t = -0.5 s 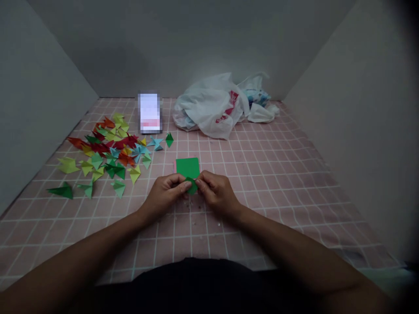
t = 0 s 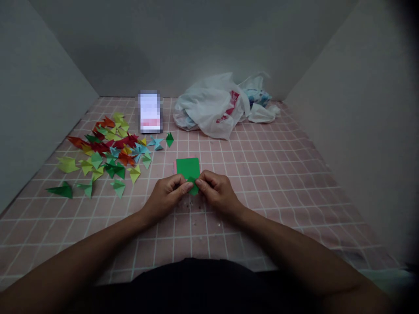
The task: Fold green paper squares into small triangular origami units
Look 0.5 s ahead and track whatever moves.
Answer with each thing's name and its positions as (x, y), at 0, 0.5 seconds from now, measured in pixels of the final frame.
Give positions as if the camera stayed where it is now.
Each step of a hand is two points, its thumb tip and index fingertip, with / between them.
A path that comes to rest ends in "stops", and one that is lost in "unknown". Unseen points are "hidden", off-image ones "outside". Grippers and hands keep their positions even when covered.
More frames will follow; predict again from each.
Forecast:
small folded green paper: (193, 187) (191, 177)
left hand: (192, 184)/(183, 194) (189, 181)/(186, 180)

